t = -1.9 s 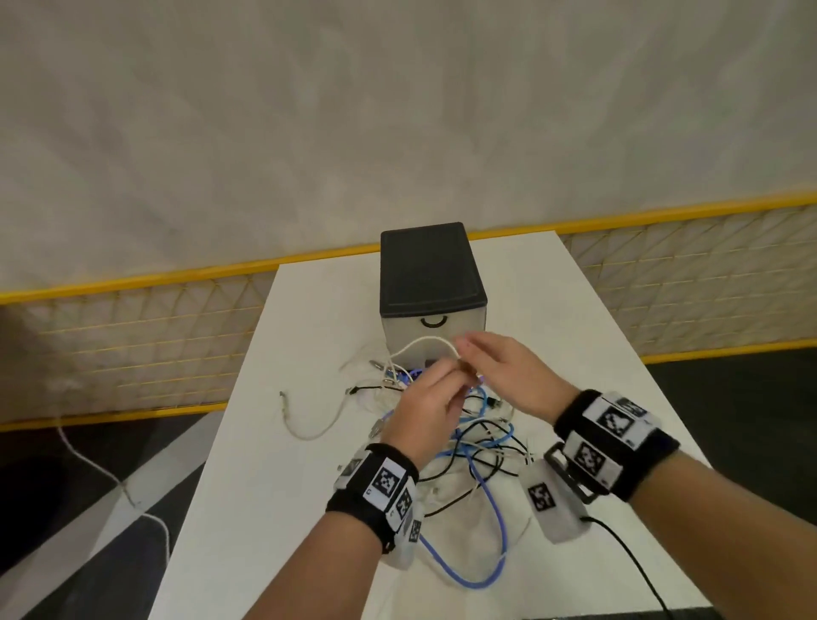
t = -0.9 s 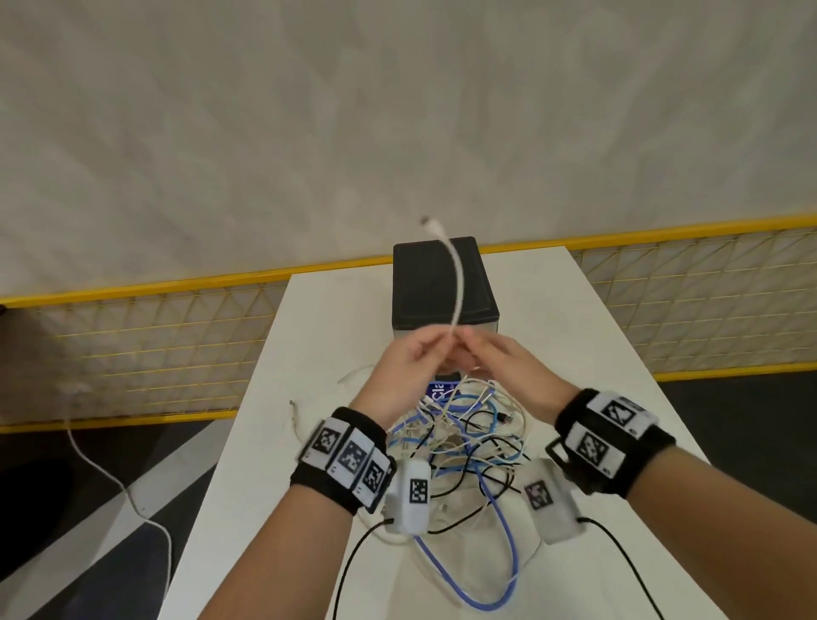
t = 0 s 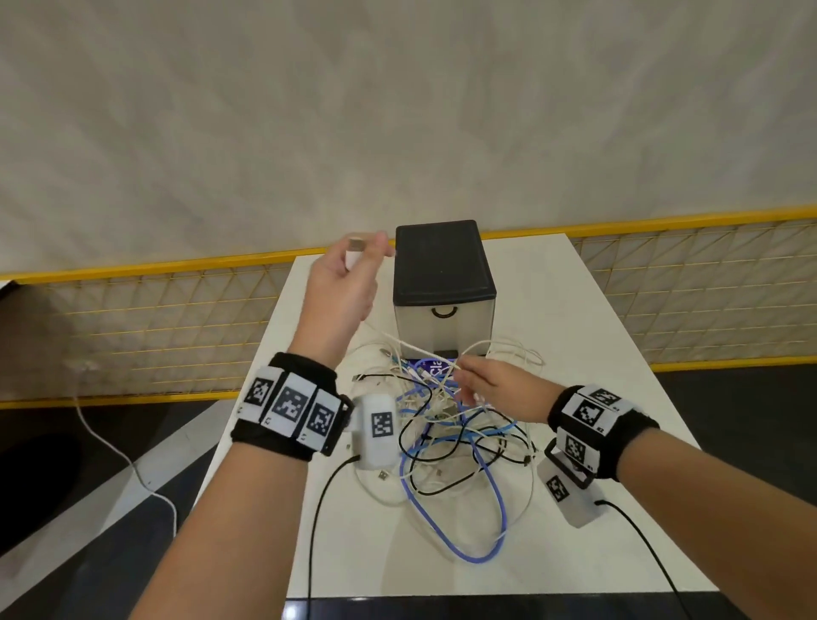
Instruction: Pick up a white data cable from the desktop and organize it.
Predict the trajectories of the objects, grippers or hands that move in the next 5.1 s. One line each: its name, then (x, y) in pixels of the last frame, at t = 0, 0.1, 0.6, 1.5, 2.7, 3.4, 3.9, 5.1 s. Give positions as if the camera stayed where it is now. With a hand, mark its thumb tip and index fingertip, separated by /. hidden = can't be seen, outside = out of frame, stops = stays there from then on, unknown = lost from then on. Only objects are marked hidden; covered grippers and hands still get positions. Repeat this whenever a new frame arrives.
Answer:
white data cable: (408, 346) (430, 349) (432, 320) (468, 305) outside (267, 572) (311, 535) (337, 470)
white data cable: hidden hidden (362, 491) (362, 491) (362, 491) (362, 491) (354, 419) (411, 298)
left hand: (384, 232)/(396, 250) (438, 293)/(444, 282) (318, 270)/(314, 251) (464, 280)/(458, 261) (353, 397)/(372, 441) (298, 421)/(321, 437) (330, 401)/(347, 391) (330, 324)/(341, 321)
right hand: (453, 371)/(461, 391) (457, 350)/(462, 367) (506, 346)/(513, 365) (485, 284)/(479, 290) (372, 529)/(363, 476) (423, 464)/(414, 459) (392, 408)/(374, 415) (380, 328)/(375, 320)

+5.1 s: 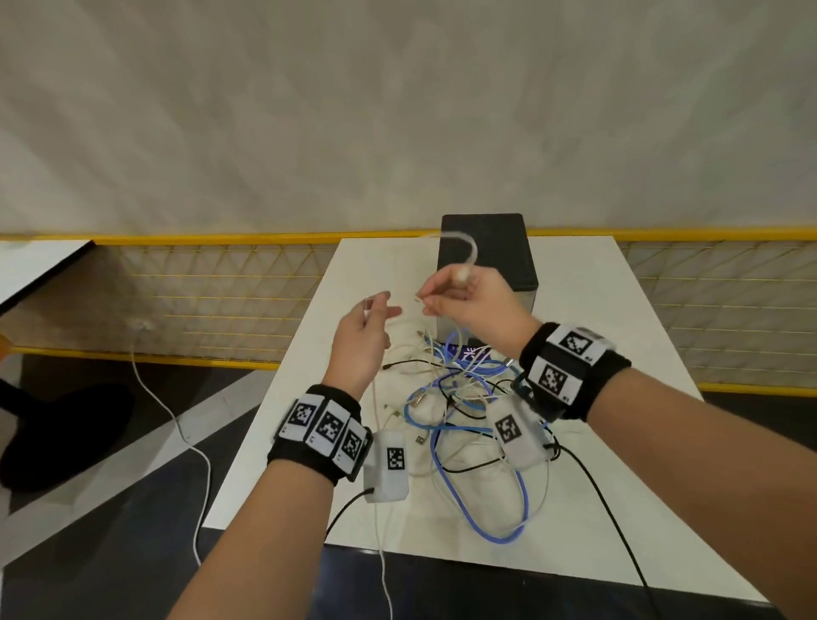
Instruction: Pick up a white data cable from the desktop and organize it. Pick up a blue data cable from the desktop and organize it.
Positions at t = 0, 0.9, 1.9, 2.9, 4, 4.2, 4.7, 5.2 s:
white data cable: (377, 428) (384, 545) (357, 423) (362, 554) outside outside (318, 500) (315, 486)
white data cable: (462, 275) (465, 319) (421, 328) (428, 356) (334, 539) outside (297, 551) hidden
left hand: (382, 294)/(390, 294) (419, 341)/(427, 337) (420, 305)/(413, 342) (446, 332)/(441, 335) (346, 314)/(344, 322) (339, 360)/(335, 384) (264, 345)/(282, 364) (300, 353)/(322, 371)
right hand: (428, 302)/(424, 294) (454, 265)/(436, 280) (440, 318)/(446, 345) (441, 331)/(444, 350) (390, 524)/(387, 527) (371, 527)/(404, 519) (364, 545)/(353, 558) (409, 409)/(393, 402)

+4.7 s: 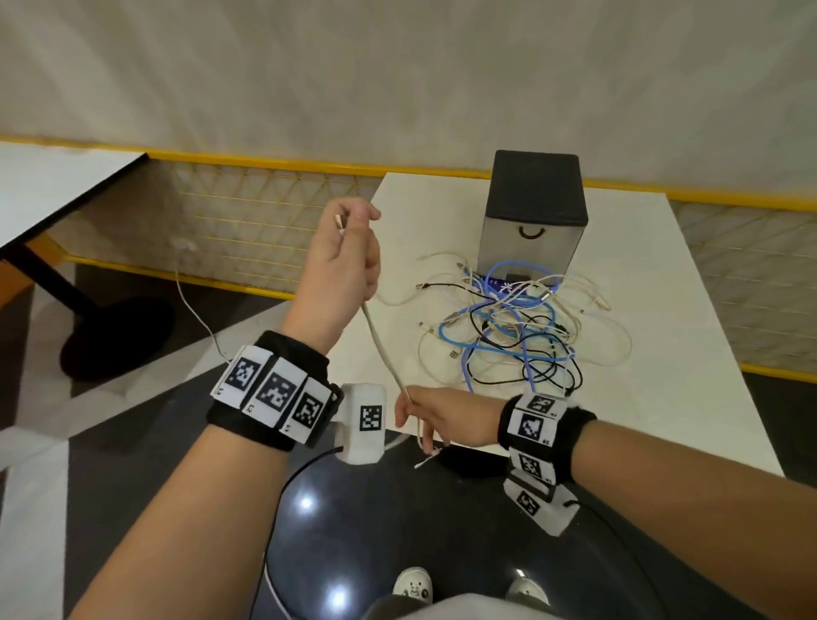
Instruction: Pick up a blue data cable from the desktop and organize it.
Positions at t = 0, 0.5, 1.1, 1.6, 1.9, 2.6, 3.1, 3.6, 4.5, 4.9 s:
white data cable: (383, 358) (377, 353) (375, 355) (391, 340) (421, 396) (424, 390) (426, 390) (435, 396) (434, 391) (437, 387)
white data cable: (425, 358) (425, 358) (426, 365) (433, 334) (456, 251) (481, 211) (503, 217) (519, 238) (504, 227) (501, 212)
left hand: (358, 209)/(373, 226) (371, 240)/(390, 257) (384, 260)/(389, 269) (412, 238)/(427, 242) (438, 201)/(454, 213) (453, 180)/(454, 202) (489, 192)/(479, 205) (518, 224)/(500, 239) (488, 176)/(475, 192) (481, 157)/(474, 176)
right hand: (411, 411)/(399, 422) (451, 320)/(435, 314) (432, 332)/(438, 322) (441, 259)/(453, 256) (461, 274)/(459, 274) (496, 243)/(499, 263) (513, 239)/(508, 256) (525, 248)/(522, 258) (516, 273)/(507, 262) (501, 278)/(490, 274)

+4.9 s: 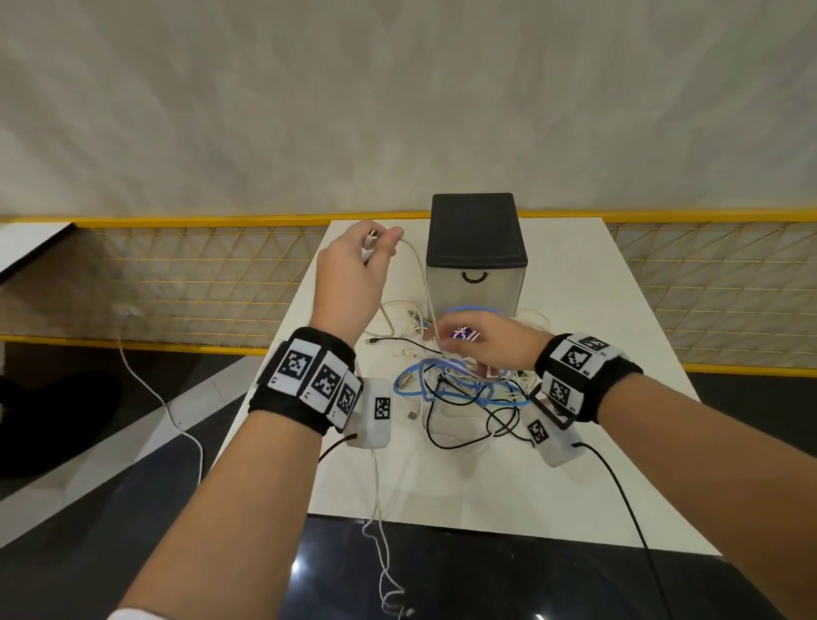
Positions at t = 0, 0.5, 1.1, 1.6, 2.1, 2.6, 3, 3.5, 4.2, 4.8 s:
white data cable: (377, 486) (382, 484) (370, 479) (369, 473) (346, 496) (316, 482) (298, 456) (278, 482) (295, 476) (314, 442)
white data cable: (424, 281) (362, 267) (429, 264) (428, 250) (345, 420) (340, 501) hidden hidden hidden hidden
blue multi-head data cable: (460, 381) (460, 381) (460, 381) (460, 381) (460, 381) (460, 381) (460, 381) (460, 381) (460, 381) (402, 445)
left hand: (396, 226)/(393, 244) (450, 274)/(446, 252) (385, 238)/(381, 216) (364, 216)/(364, 237) (296, 288)/(282, 240) (337, 315)/(346, 335) (291, 304)/(300, 331) (256, 302)/(266, 331) (300, 329)/(297, 366) (310, 314)/(308, 345)
right hand: (441, 340)/(430, 337) (446, 272)/(432, 270) (471, 310)/(461, 326) (482, 288)/(475, 293) (406, 476)/(384, 456) (302, 445)/(303, 419) (323, 484)/(332, 494) (296, 504)/(286, 512) (395, 413)/(384, 418) (435, 361)/(433, 361)

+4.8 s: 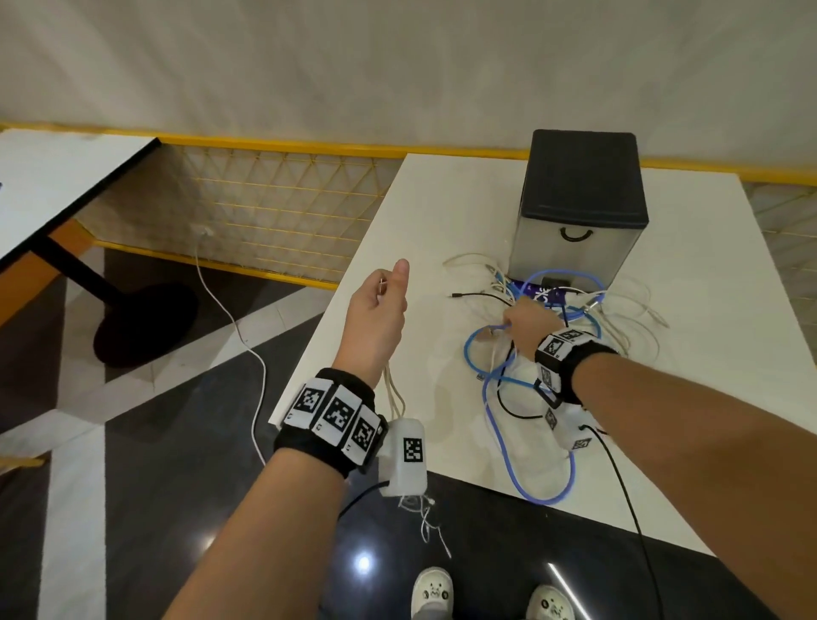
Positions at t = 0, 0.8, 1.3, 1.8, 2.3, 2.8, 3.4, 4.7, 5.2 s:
white data cable: (393, 396) (447, 447) (445, 449) (446, 447) (445, 437) (459, 454) (464, 441) (412, 450) (364, 399)
blue multi-head data cable: (498, 422) (748, 301) (670, 211) (657, 240) (641, 258) (674, 228) (669, 184) (552, 262) hidden
black data cable: (511, 384) (511, 384) (511, 384) (511, 384) (511, 384) (511, 384) (511, 384) (511, 384) (469, 391)
left hand: (400, 260)/(395, 294) (484, 195)/(491, 230) (550, 244)/(540, 259) (533, 214)/(513, 155) (466, 173)/(457, 163) (487, 179)/(477, 193) (507, 156)/(495, 176) (418, 160)/(408, 168) (405, 252)/(389, 249)
right hand: (514, 323)/(511, 323) (519, 308)/(519, 331) (555, 225)/(553, 244) (571, 254)/(566, 271) (577, 277)/(569, 291) (585, 264)/(576, 278) (582, 265)/(576, 278) (510, 191)/(494, 205) (478, 405)/(481, 360)

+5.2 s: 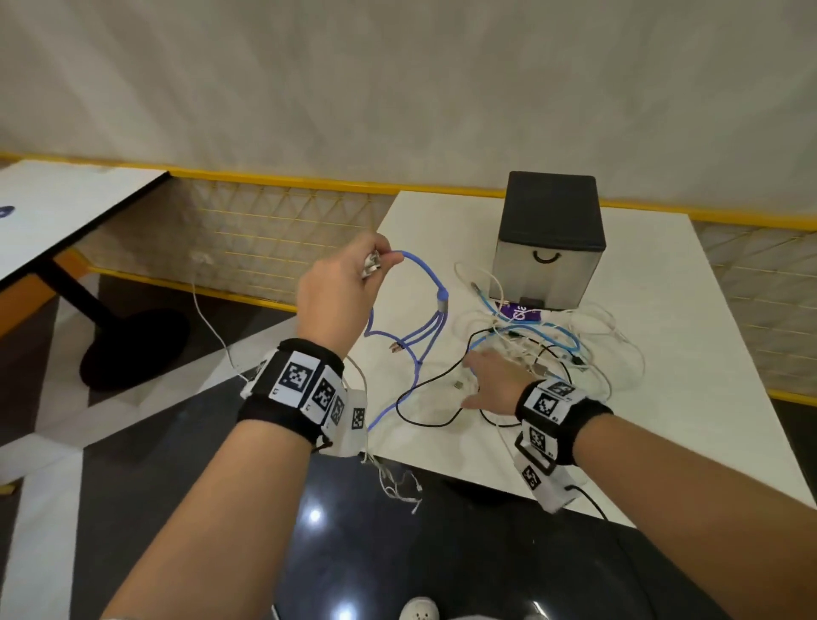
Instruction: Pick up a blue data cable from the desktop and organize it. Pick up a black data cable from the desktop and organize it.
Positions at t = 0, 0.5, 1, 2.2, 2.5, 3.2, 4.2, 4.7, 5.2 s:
white data cable: (361, 377) (368, 492) (368, 391) (404, 421) (402, 395) (394, 387) (427, 342) (417, 435) (413, 428)
blue multi-head data cable: (428, 320) (415, 331) (426, 363) (411, 421) (409, 389) (401, 382) (434, 332) (433, 436) (425, 435)
black data cable: (453, 390) (510, 352) (563, 351) stops
white data cable: hidden hidden hidden (520, 357) (477, 377) (449, 320) (468, 287) (479, 260) (465, 239)
left hand: (399, 252)/(385, 253) (392, 267)/(376, 273) (432, 281)/(425, 274) (418, 256)/(415, 293) (434, 273)/(426, 286) (401, 274)/(413, 277) (451, 227)/(429, 248) (484, 254)/(474, 267) (422, 228)/(424, 248)
right hand: (461, 402)/(465, 363) (535, 302)/(534, 315) (433, 318)/(422, 325) (451, 396)/(444, 393) (481, 374)/(471, 378) (454, 325)/(448, 323) (490, 288)/(487, 299) (487, 256)/(478, 265) (510, 258)/(497, 264)

